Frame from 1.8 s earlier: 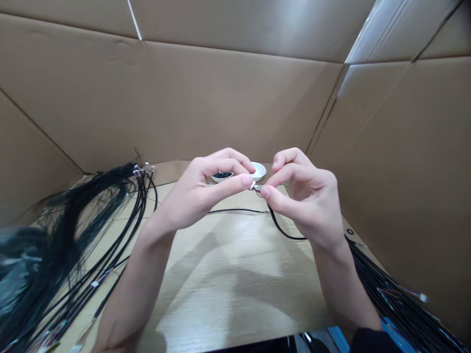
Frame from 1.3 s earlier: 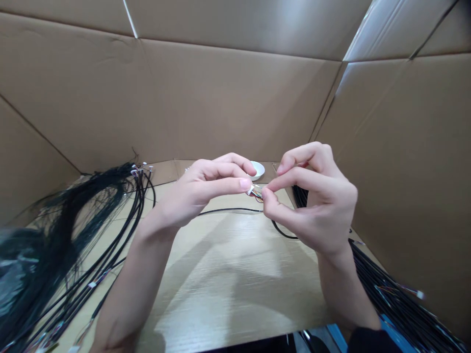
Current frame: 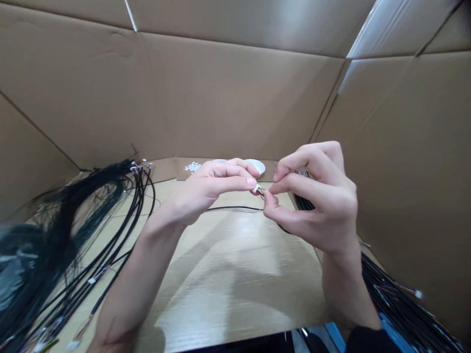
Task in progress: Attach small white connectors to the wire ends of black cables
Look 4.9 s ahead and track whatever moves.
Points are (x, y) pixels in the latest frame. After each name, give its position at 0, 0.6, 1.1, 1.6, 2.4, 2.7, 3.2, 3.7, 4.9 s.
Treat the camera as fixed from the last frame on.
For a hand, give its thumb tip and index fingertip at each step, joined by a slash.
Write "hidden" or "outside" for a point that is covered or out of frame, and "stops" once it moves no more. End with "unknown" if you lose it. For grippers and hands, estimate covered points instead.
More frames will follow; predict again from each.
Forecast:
black cable with white connector: (286, 230) (288, 234) (283, 234) (285, 230) (280, 226) (279, 229) (284, 230) (285, 229) (265, 194)
small white connector: (255, 188) (254, 194) (251, 196) (256, 187) (250, 180) (253, 182) (258, 187) (259, 185) (247, 171)
left hand: (260, 184)/(262, 194) (259, 189)/(256, 202) (254, 192)/(254, 206) (260, 183)/(258, 198) (250, 172)/(248, 188) (252, 172)/(250, 190) (256, 180)/(256, 199) (259, 178)/(257, 195) (246, 164)/(246, 176)
right hand: (274, 186)/(276, 208) (267, 189)/(269, 203) (254, 195)/(263, 201) (258, 188)/(263, 194) (256, 184)/(257, 185) (265, 184)/(261, 190) (265, 187)/(266, 197) (266, 185)/(266, 195) (246, 201)/(251, 212)

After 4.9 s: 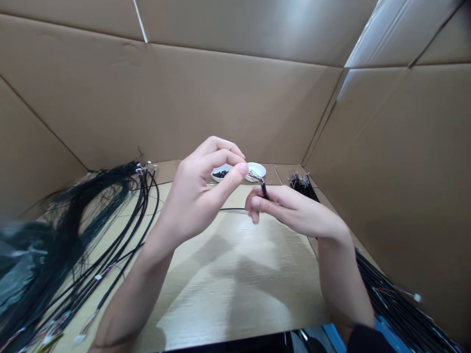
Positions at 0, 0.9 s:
black cable with white connector: (265, 194) (282, 297)
right hand: (248, 200)/(252, 211) (204, 217)/(217, 229)

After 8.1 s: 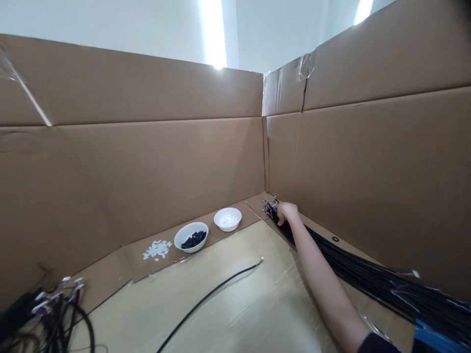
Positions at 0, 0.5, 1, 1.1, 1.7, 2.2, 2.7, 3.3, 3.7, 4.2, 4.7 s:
black cable with bare colored wire ends: hidden (298, 206) (281, 163) (290, 160) (293, 182) (289, 179) (292, 171) (267, 178) (245, 185) (225, 198) (208, 195)

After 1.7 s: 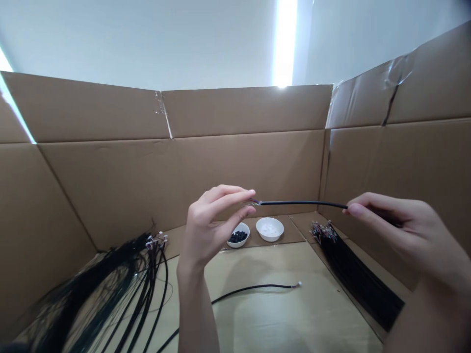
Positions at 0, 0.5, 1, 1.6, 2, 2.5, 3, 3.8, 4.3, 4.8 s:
black cable with bare colored wire ends: (346, 207) (343, 203) (349, 195) (316, 196) (292, 198) (271, 205) (256, 198) (262, 173) (280, 149) (278, 144)
left hand: (253, 209)/(258, 198) (228, 201)/(234, 206) (230, 199)/(234, 209) (200, 190)/(202, 186) (167, 199)/(166, 194) (245, 211)/(244, 215) (243, 202)/(235, 207) (226, 197)/(222, 184) (231, 206)/(229, 202) unknown
right hand: (347, 210)/(352, 224) (339, 210)/(343, 213) (352, 198)/(349, 205) (323, 204)/(330, 213) (311, 203)/(319, 215) (288, 205)/(295, 215) (280, 206)/(282, 212) (291, 185)/(281, 198) (312, 175)/(295, 191) (323, 173)/(305, 189)

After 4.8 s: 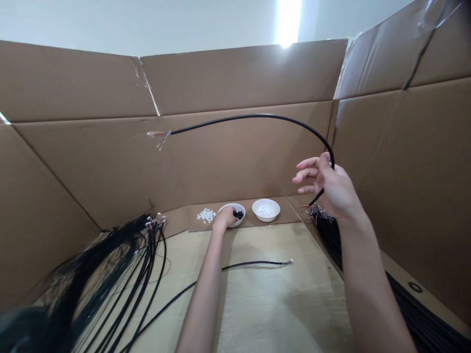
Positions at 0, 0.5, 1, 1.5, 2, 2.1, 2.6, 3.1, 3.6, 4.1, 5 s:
black cable with bare colored wire ends: (269, 116) (257, 136) (250, 146) (248, 149) (246, 152) (247, 152) (244, 155) (245, 157) stops
right hand: (320, 149)/(299, 168) (315, 154)/(296, 174) (305, 156)/(291, 177) stops

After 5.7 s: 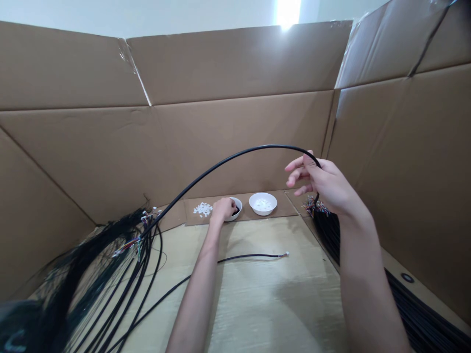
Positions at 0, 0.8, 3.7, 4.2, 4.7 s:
left hand: (239, 209)/(236, 205) (251, 222)/(249, 220) unknown

